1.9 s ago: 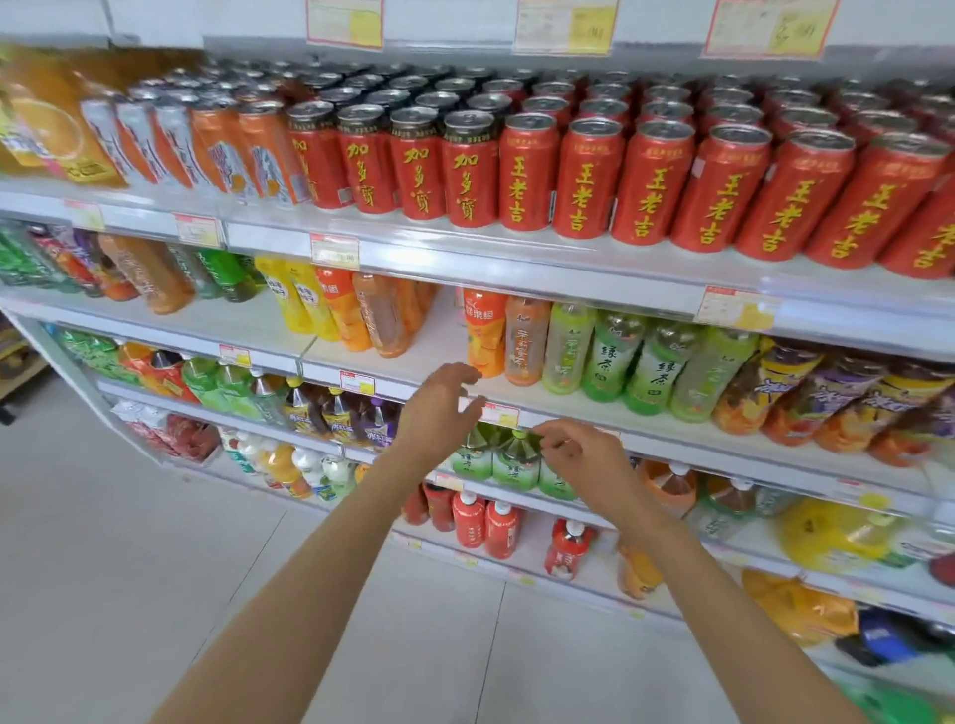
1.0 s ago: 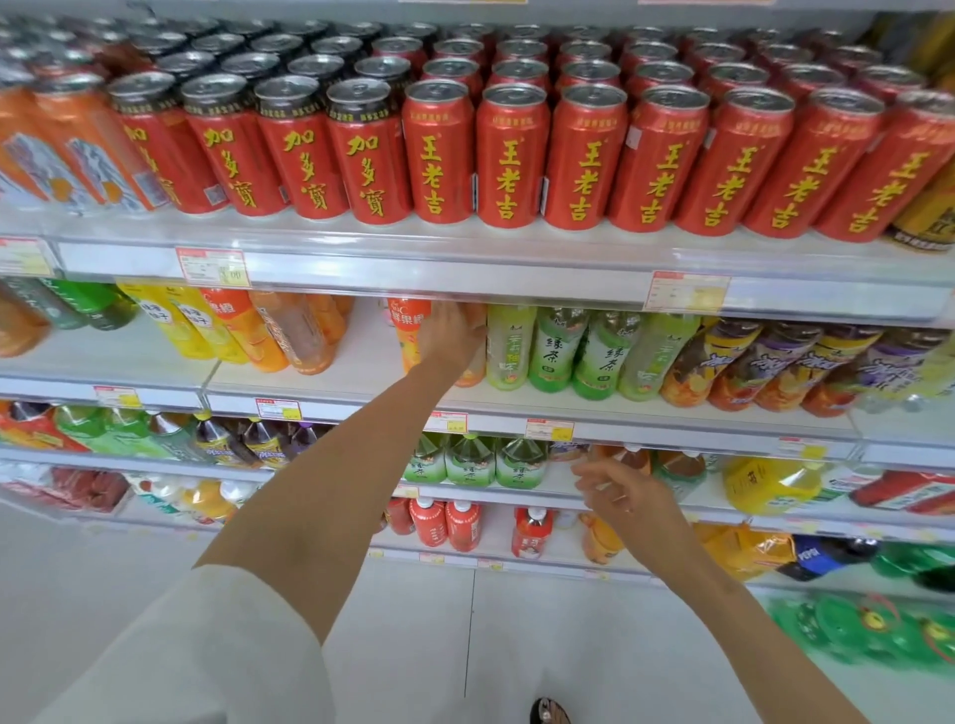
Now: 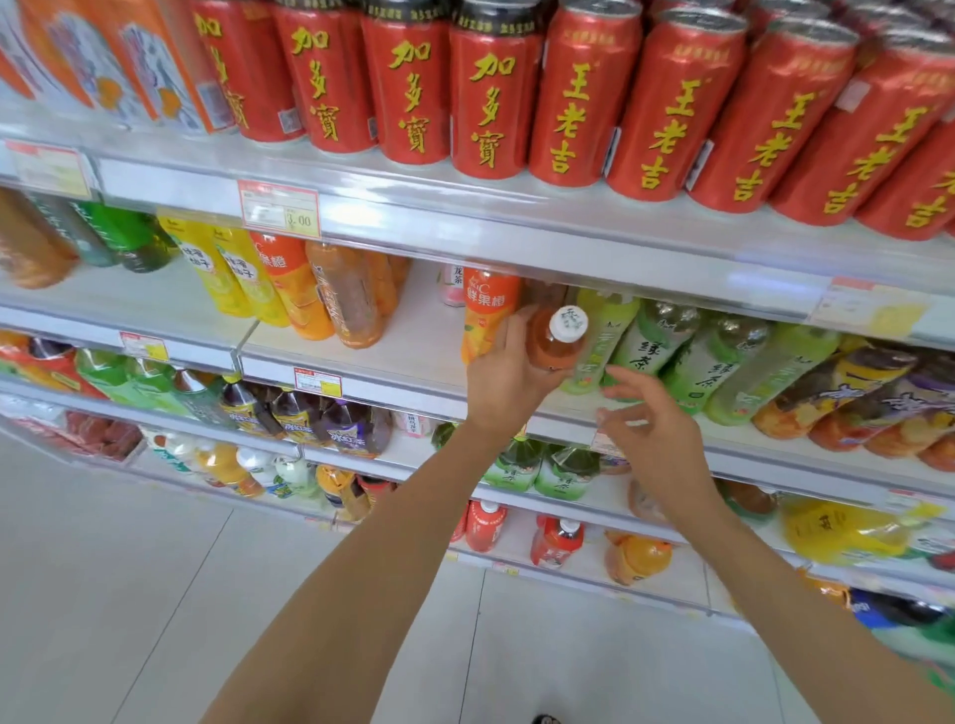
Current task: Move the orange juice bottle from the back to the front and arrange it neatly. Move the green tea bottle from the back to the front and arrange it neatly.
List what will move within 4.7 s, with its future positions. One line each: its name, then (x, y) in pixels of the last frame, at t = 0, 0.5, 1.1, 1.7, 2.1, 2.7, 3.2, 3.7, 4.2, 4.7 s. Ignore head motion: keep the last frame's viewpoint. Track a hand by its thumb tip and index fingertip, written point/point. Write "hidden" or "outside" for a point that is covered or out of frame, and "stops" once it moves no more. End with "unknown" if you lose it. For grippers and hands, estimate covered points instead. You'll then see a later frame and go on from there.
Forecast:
amber tea bottle with white cap: (552, 340) (542, 347) (541, 327) (548, 317) (547, 320) (546, 329) stops
light green tea bottle with white cap: (601, 336) (601, 336) (601, 336) (601, 336) (601, 336) (617, 323) (623, 356) (651, 435) (633, 349) (601, 341)
left hand: (573, 368)/(531, 308) (524, 368)/(501, 317) (561, 347)/(514, 310) (567, 331)/(517, 302) (556, 353)/(513, 311) (645, 329)/(596, 283) (643, 397)/(618, 328) (700, 481)/(663, 385) (657, 385)/(640, 310) (626, 342)/(586, 290)
right hand: (597, 405)/(605, 366) (569, 349)/(586, 320) (552, 302)/(561, 292) (624, 472)/(614, 451) (644, 495)/(630, 473) (696, 474)/(688, 455) (697, 469)/(708, 417) (631, 474)/(676, 401) (714, 425)/(749, 383) (732, 339)/(769, 315)

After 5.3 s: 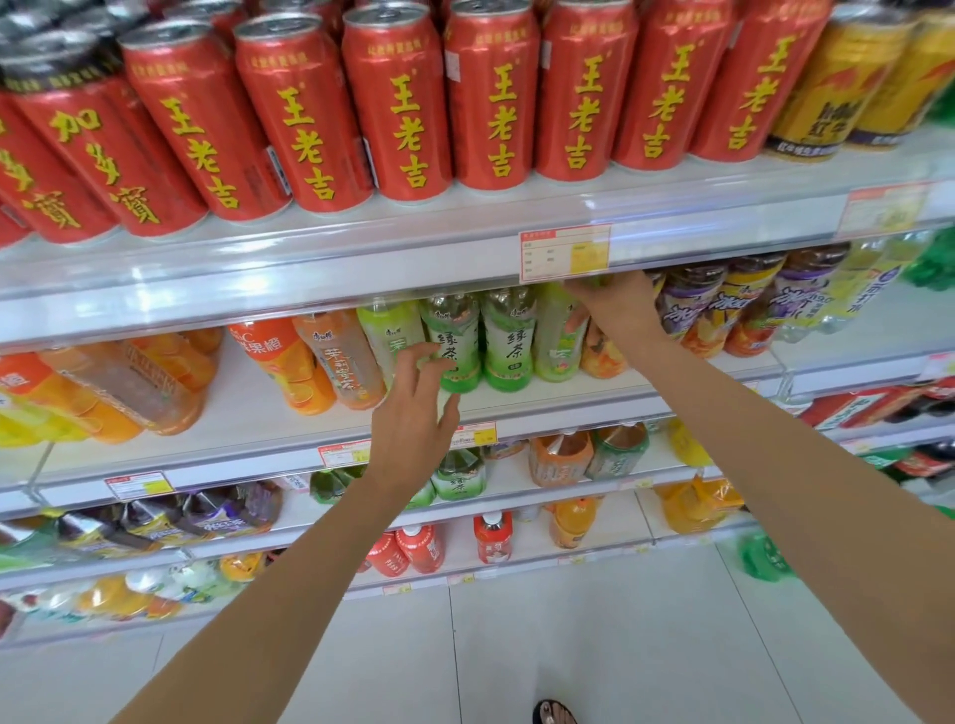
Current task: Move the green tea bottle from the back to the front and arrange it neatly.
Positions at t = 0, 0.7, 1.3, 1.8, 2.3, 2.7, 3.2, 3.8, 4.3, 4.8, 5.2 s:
light green tea bottle with white cap: (561, 328) (587, 357) (428, 456) (367, 496) (385, 475) (404, 456) (441, 429) (450, 416) (472, 388) (460, 352) (440, 341)
green tea bottle with green cap: (452, 340) (452, 340) (452, 340) (447, 346) (466, 367) (550, 369) (567, 335) stops
left hand: (456, 392)/(450, 366) (590, 389)/(563, 326) (458, 480)/(403, 426) (397, 521)/(336, 471) (413, 500)/(354, 447) (434, 484)/(377, 426) (471, 458)/(414, 402) (482, 440)/(423, 390) (486, 429)/(447, 360) (335, 453)/(328, 425) (311, 495)/(320, 477)
right hand: (565, 275)/(572, 261) (588, 362)/(613, 329) (443, 326)/(475, 280) (426, 299)/(446, 297) (471, 376)/(484, 337) (589, 359)/(609, 333) (573, 299)/(598, 281) (563, 345)/(598, 306) (446, 421)/(473, 344) (432, 369)/(470, 313) (411, 345)/(457, 287)

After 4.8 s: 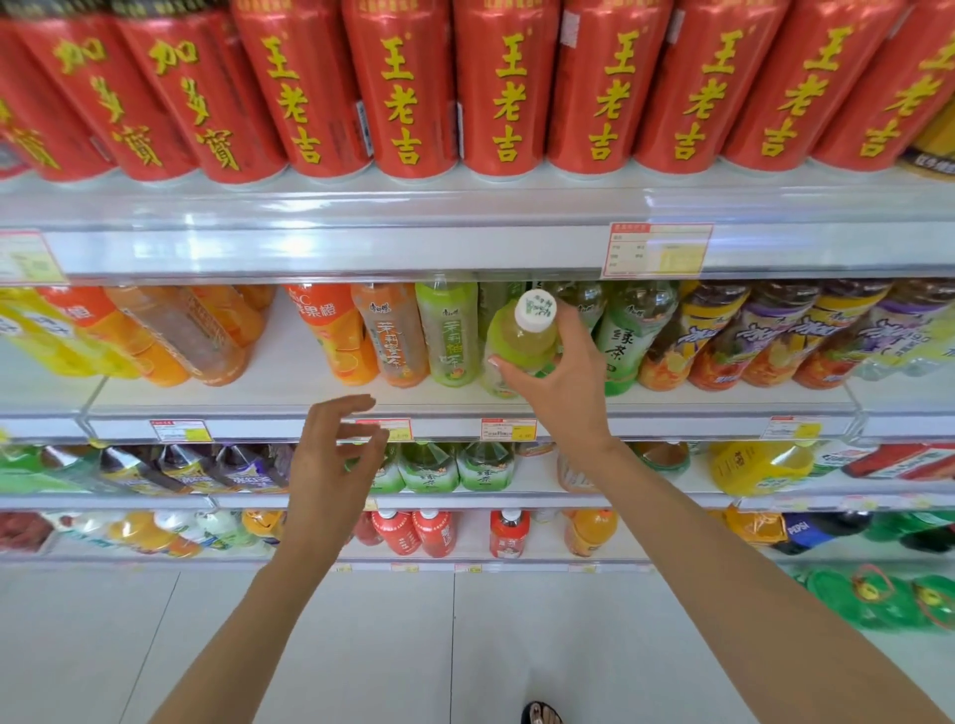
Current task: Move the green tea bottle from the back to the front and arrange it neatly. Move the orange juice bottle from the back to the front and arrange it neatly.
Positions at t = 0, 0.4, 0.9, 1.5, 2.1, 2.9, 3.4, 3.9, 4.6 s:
light green tea bottle with white cap: (521, 343) (498, 329) (500, 335) (500, 339) (504, 326) stops
left hand: (380, 429)/(377, 400) (351, 467)/(363, 451) (388, 479)/(399, 462) (371, 527)/(376, 508) (300, 617)/(308, 597) (569, 428)/(566, 403) (584, 470)/(585, 449) (359, 646)/(366, 631) outside
right hand: (489, 356)/(535, 304) (468, 329)/(523, 275) (501, 313)/(551, 271) (471, 449)/(493, 388) (474, 365)/(525, 329) (602, 381)/(645, 334) (576, 446)/(575, 415) (423, 624)/(406, 603) outside

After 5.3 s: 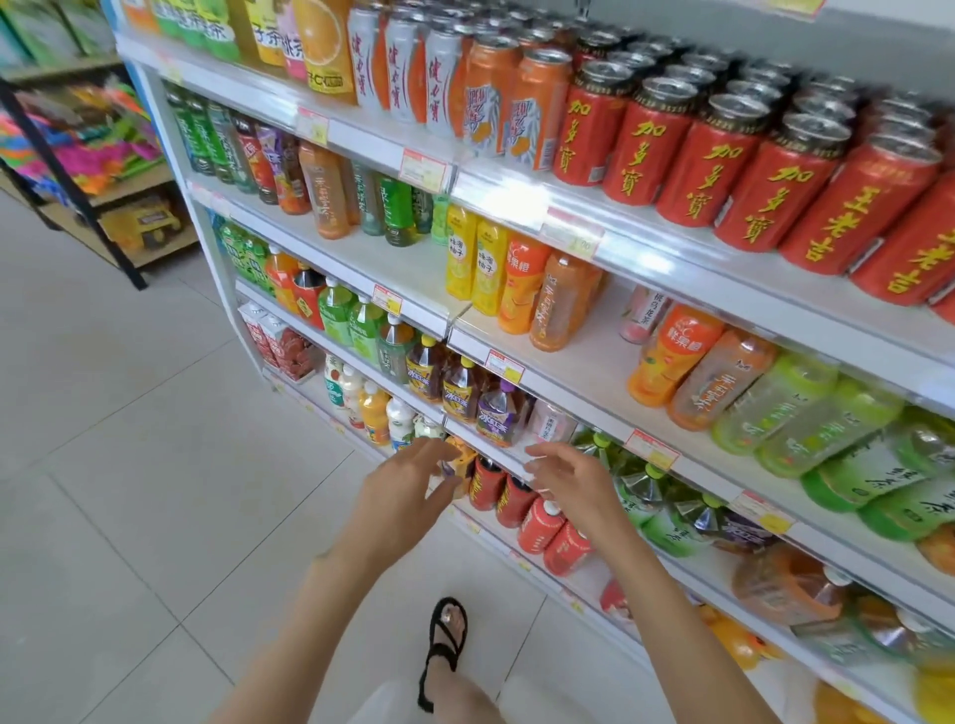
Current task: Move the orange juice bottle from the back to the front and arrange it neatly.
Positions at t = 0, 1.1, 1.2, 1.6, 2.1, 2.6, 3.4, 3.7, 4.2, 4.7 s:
amber tea bottle with white cap: (558, 302) (554, 309) (558, 316) (595, 342) (684, 462) (732, 495) (667, 448) (669, 442) (660, 426) (636, 391)
orange juice bottle: (673, 355) (673, 355) (673, 355) (673, 355) (669, 358) (661, 356) (575, 321) (577, 317) (555, 305) (555, 303)
left hand: (457, 471)/(459, 453) (490, 340)/(496, 336) (487, 341)/(495, 337) (529, 337)/(540, 336) (656, 384)/(647, 348) (671, 368)/(645, 335) (586, 337)/(548, 352) (595, 342)/(594, 351) (579, 339)/(573, 330) (551, 357)/(559, 351)
right hand: (532, 464)/(522, 454) (541, 292)/(574, 297) (545, 299)/(577, 312) (577, 333)/(634, 329) (656, 453)/(696, 457) (696, 495)/(740, 486) (646, 450)/(679, 432) (645, 448)/(679, 431) (636, 432)/(670, 418) (608, 398)/(652, 384)

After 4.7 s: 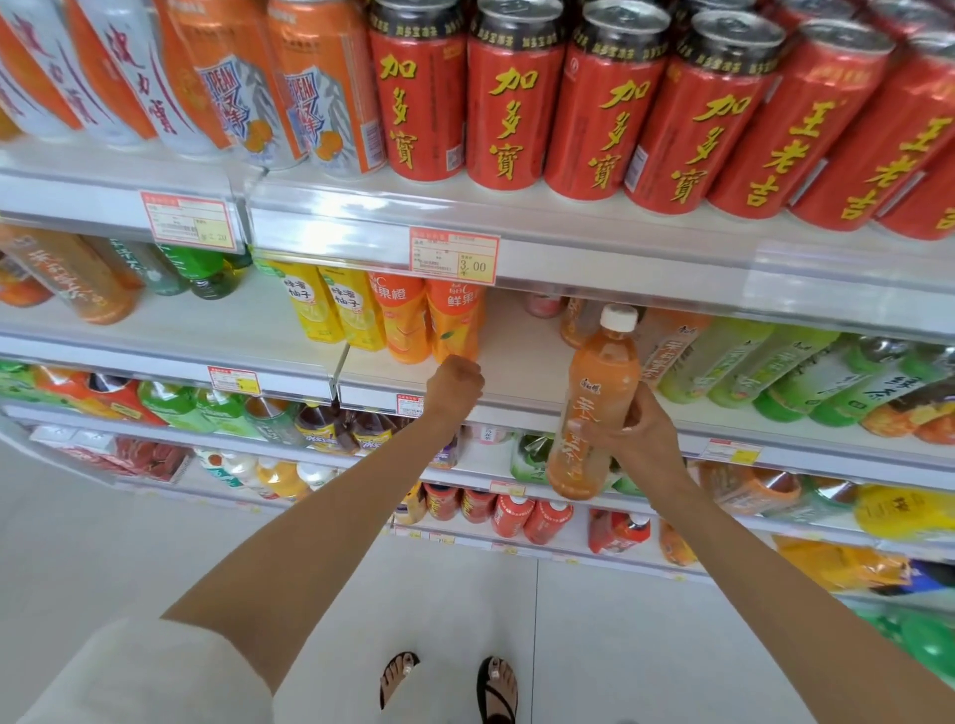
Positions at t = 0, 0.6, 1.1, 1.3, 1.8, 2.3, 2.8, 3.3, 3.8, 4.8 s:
amber tea bottle with white cap: (595, 408) (543, 369) (576, 341) (593, 343) (601, 335) stops
left hand: (474, 382)/(480, 371) (562, 383)/(519, 351) (599, 341)/(557, 321) (611, 354)/(570, 309) (549, 377)/(534, 346) (345, 452)/(354, 441) (353, 455)/(362, 449) (358, 479)/(366, 474) (322, 573)/(329, 561) outside
right hand: (566, 426)/(602, 383) (565, 376)/(587, 356) (631, 442)/(631, 432) (649, 451)/(647, 441) (579, 427)/(579, 418) (445, 330)/(470, 302) (438, 327)/(475, 309) (384, 446)/(380, 431) (347, 549)/(340, 543) (72, 556)/(55, 553)

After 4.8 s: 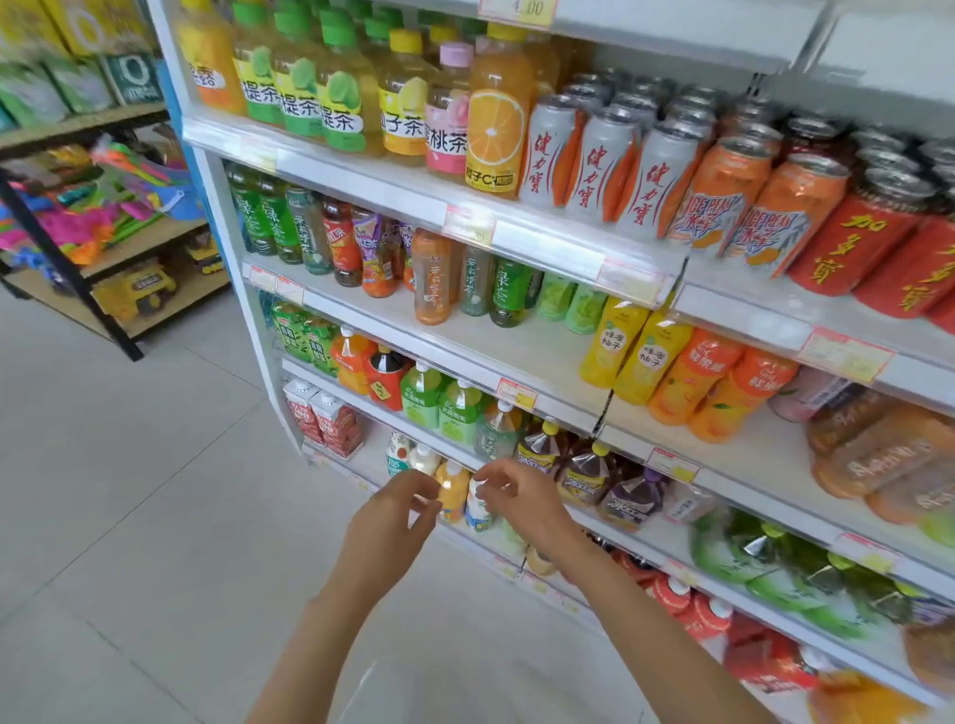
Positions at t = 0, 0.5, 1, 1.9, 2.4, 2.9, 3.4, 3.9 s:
purple-labelled iced tea bottle: (375, 252) (375, 252) (375, 252) (375, 252) (375, 252) (375, 252) (397, 261) (412, 263)
left hand: (434, 501)/(439, 492) (395, 486)/(400, 476) (363, 407)/(368, 398) (390, 359)/(393, 352) (305, 333)/(311, 328) (374, 260)/(344, 241) (392, 268)/(370, 260) (398, 281)/(377, 263)
right hand: (479, 488)/(474, 481) (444, 471)/(440, 466) (414, 405)/(409, 397) (424, 361)/(417, 355) (341, 332)/(337, 327) (367, 288)/(364, 283) (400, 292)/(387, 279) (386, 300)/(373, 291)

